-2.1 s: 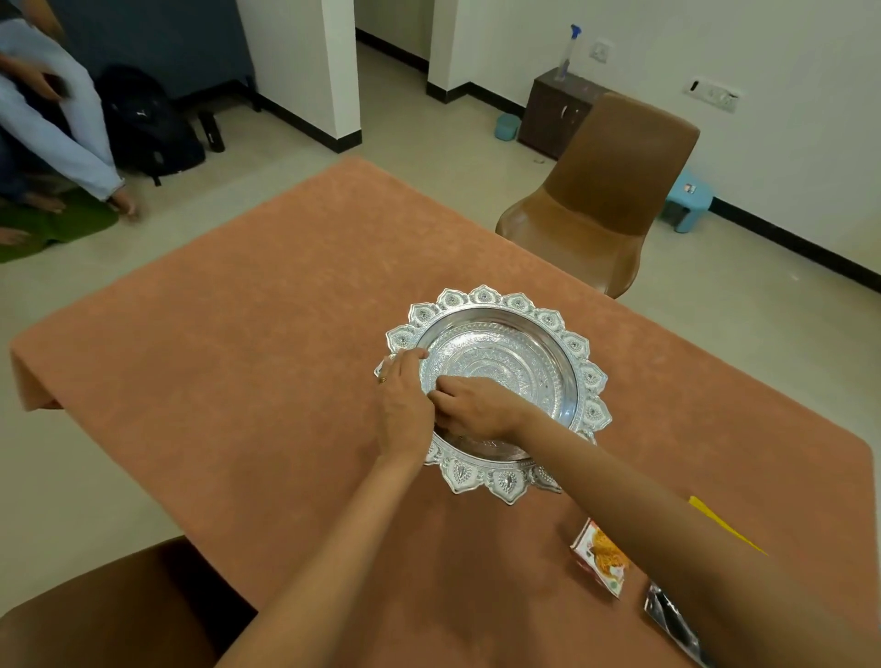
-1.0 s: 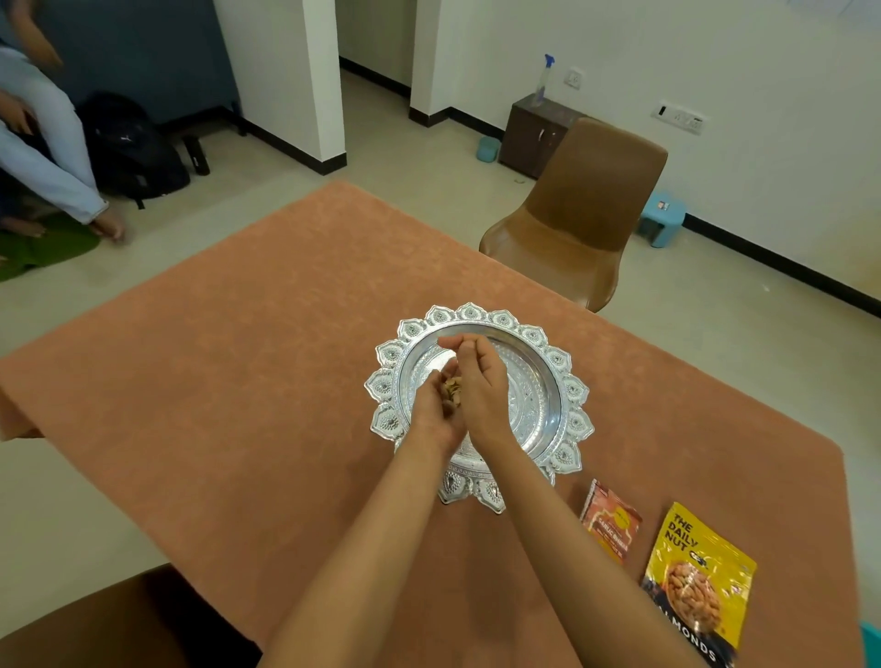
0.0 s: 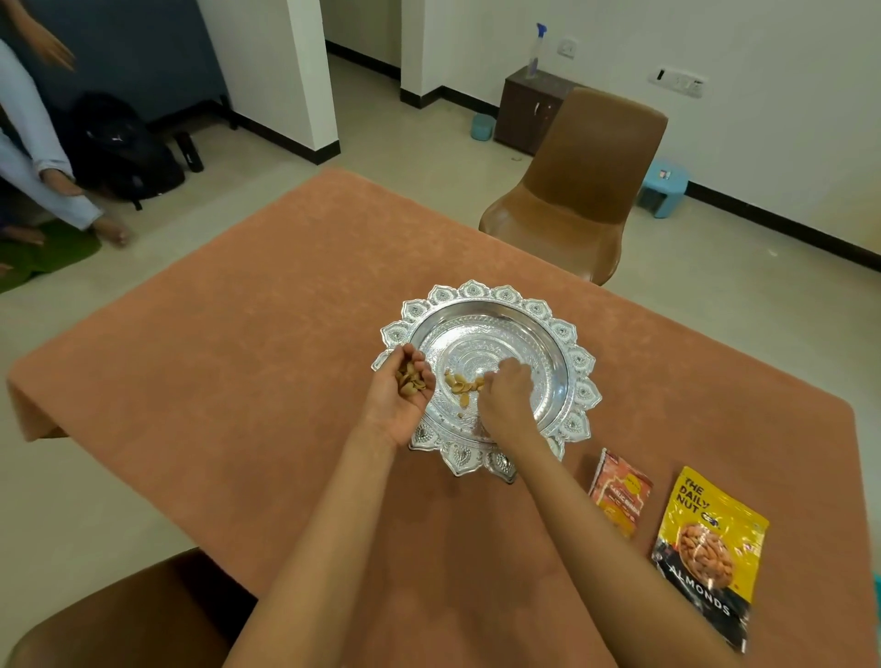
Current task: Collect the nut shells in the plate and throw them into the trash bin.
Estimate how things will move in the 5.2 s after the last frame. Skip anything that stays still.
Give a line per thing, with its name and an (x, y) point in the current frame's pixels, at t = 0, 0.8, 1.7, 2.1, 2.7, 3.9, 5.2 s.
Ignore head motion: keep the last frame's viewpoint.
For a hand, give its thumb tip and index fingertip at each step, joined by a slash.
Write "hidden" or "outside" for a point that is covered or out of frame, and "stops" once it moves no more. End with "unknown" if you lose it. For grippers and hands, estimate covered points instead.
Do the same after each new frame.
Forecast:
bunch of tan nut shells: (409, 379) (413, 377) (419, 366) (418, 375) (433, 377) (417, 370) (396, 369)
left hand: (406, 347)/(413, 350) (400, 348)/(422, 342) (410, 337)/(421, 341) (410, 344)/(422, 346) (423, 350)/(446, 343) (408, 347)/(429, 341) (395, 341)/(394, 346)
right hand: (487, 374)/(492, 373) (446, 367)/(457, 365) (493, 349)/(492, 356) (431, 374)/(445, 369) (468, 324)/(478, 355) (455, 378)/(458, 372) (434, 376)/(425, 353)

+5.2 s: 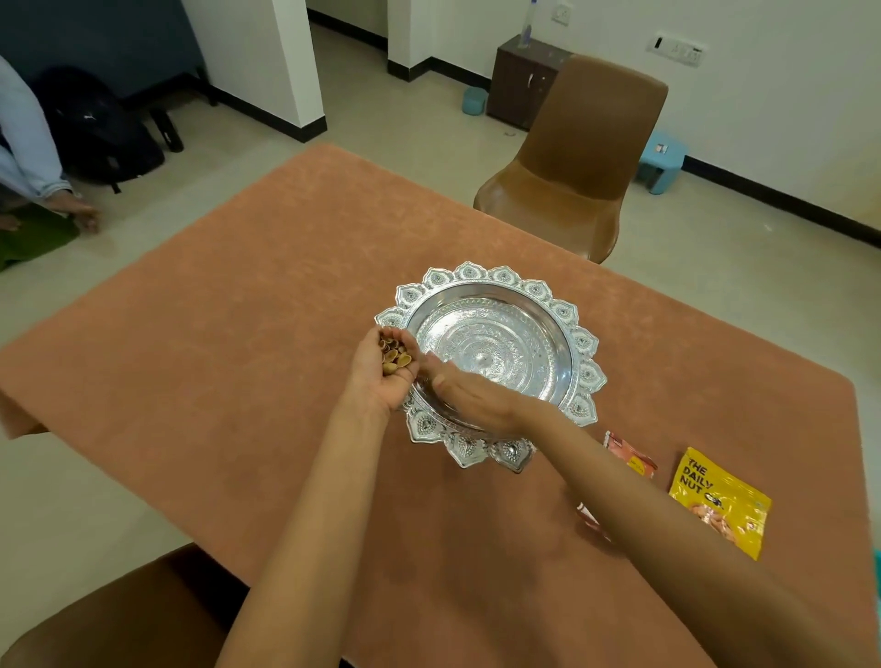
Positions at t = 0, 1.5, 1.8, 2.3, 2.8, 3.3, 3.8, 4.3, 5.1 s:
bunch of tan nut shells: (395, 355) (403, 354) (404, 354) (443, 360) (555, 441) outside outside outside outside
left hand: (392, 326)/(392, 332) (394, 325)/(401, 334) (393, 326)/(401, 335) (444, 337)/(452, 349) (616, 452)/(627, 468) outside outside outside outside
right hand: (435, 362)/(424, 337) (472, 420)/(454, 418) (471, 432)/(462, 425) (520, 408)/(523, 408) (661, 517)/(679, 518) outside outside outside outside

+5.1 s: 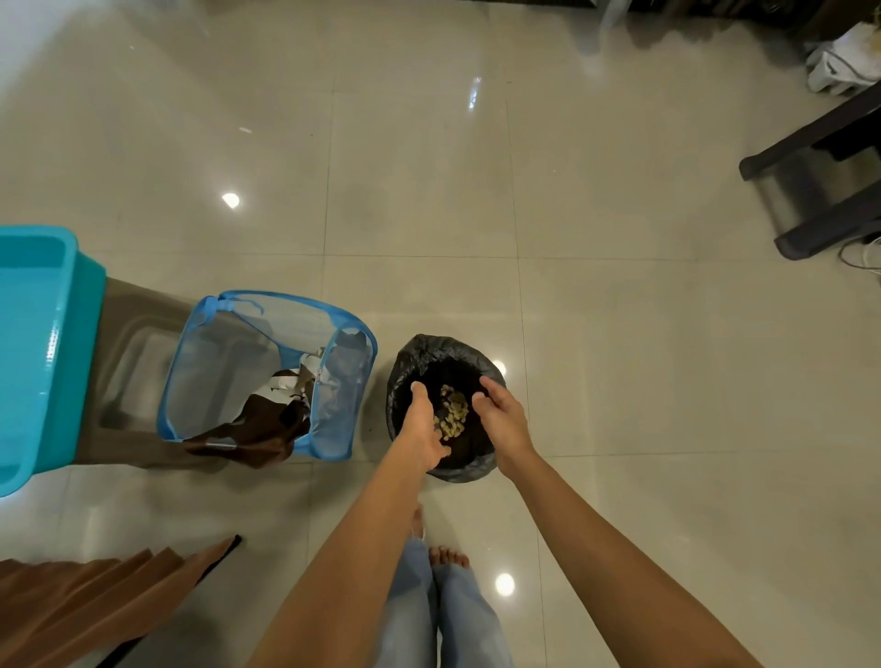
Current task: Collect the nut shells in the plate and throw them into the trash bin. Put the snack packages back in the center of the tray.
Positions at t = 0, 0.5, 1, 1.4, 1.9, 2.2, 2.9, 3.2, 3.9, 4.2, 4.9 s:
left hand: (421, 382)/(434, 408) (463, 394)/(433, 384) (437, 365)/(454, 390) (376, 455)/(369, 460) outside outside outside outside unknown
right hand: (473, 399)/(477, 379) (440, 367)/(446, 360) (429, 396)/(443, 392) (411, 298)/(406, 272) outside outside outside outside unknown

